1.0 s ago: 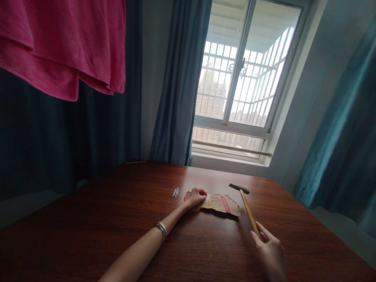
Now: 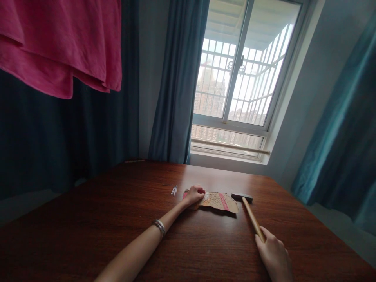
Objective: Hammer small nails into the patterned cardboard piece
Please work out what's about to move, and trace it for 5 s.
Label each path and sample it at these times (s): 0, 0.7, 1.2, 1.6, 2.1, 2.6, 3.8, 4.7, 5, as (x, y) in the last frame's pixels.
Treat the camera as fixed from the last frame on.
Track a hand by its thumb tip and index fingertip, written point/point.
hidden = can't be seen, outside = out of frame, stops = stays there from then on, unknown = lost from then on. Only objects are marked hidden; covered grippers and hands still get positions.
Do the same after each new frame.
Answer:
small silver nail: (167, 184) (167, 184) (166, 185) (166, 186) (166, 187) (182, 179) (206, 189) (206, 193) (207, 194)
right hand: (259, 235)/(259, 229) (259, 239)/(259, 231) (259, 240)/(259, 231) (260, 240)/(259, 231) (260, 240)/(259, 231) (251, 222)/(249, 215) (207, 188)/(205, 187) (208, 193)/(204, 192) (208, 193)/(205, 194)

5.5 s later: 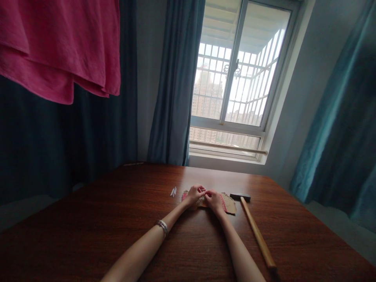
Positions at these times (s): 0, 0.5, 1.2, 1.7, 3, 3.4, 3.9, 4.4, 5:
wooden-handled hammer: (253, 226) (253, 226) (252, 222) hidden (218, 206) stops
right hand: (206, 195)/(204, 195) (240, 207)/(240, 199) (256, 236)/(257, 234) unknown

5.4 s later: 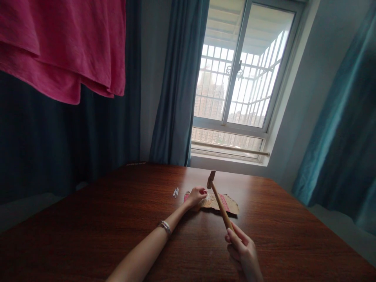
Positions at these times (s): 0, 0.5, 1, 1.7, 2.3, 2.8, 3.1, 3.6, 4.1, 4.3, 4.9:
wooden-handled hammer: (222, 208) (222, 210) (242, 214) (252, 221) (251, 223) stops
left hand: (207, 195)/(207, 195) (207, 195)/(206, 195) (206, 195)/(207, 195) (206, 195)/(206, 195) (206, 195)/(206, 195) (206, 195)/(207, 195) (206, 195)/(207, 195) (206, 195)/(207, 195) (206, 195)/(207, 195) (206, 195)/(207, 195) (189, 186)/(190, 186)
right hand: (229, 229)/(225, 223) (230, 229)/(225, 223) (243, 229)/(247, 223) (258, 237)/(259, 231) (256, 238)/(257, 232) (256, 242)/(258, 235) (257, 243)/(258, 235) (249, 219)/(253, 211) (224, 202)/(219, 197) (221, 204)/(217, 199) (220, 203)/(217, 199)

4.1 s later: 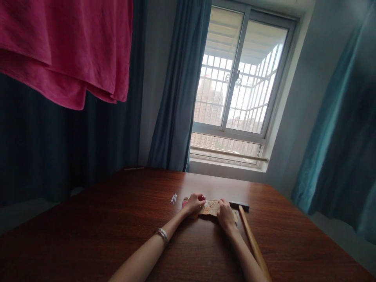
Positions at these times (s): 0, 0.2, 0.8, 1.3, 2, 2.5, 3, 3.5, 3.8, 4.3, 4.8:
small silver nail: hidden hidden hidden (173, 197) (190, 185) (216, 193) (217, 196) (217, 197) (213, 199) (209, 199) (206, 200)
left hand: (205, 201)/(205, 201) (205, 201)/(205, 201) (187, 192)/(188, 191) (174, 199)/(172, 196) (190, 185)/(189, 187) (215, 194)/(215, 196) (216, 198)/(216, 200) (212, 189)/(211, 193) (203, 185)/(204, 189) (204, 193)/(205, 192) (206, 198)/(206, 195)
right hand: (223, 208)/(218, 203) (220, 211)/(215, 205) (219, 210)/(215, 205) (218, 209)/(215, 205) (219, 205)/(215, 200) (216, 200)/(213, 197) (216, 200)/(214, 198) (215, 200)/(214, 197) (214, 199)/(212, 198) (209, 197)/(207, 197) (209, 198)/(206, 199)

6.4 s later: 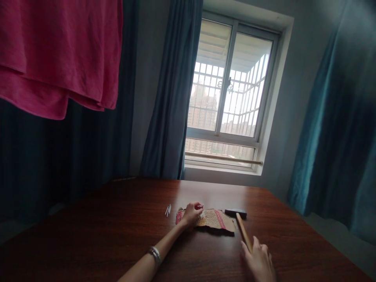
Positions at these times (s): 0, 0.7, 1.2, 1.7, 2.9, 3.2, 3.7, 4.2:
wooden-handled hammer: (247, 241) (244, 236) (241, 231) (221, 225) (219, 227) (230, 226) (242, 236) (241, 235)

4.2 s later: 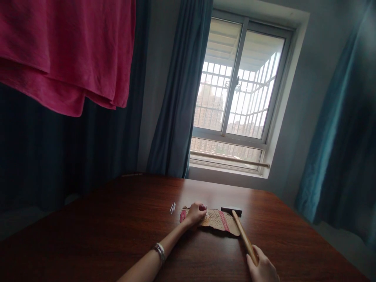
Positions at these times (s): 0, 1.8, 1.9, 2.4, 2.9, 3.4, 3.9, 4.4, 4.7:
small silver nail: hidden (173, 208) (174, 210) (175, 206) (207, 200) (213, 203) (210, 206) (208, 209) (208, 210)
left hand: (206, 211)/(207, 212) (174, 207)/(173, 206) (175, 210)/(173, 207) (177, 208)/(173, 206) (206, 203)/(205, 206) (209, 199)/(209, 202) (204, 208)/(207, 196) (207, 212)/(208, 201) (208, 210)/(209, 207)

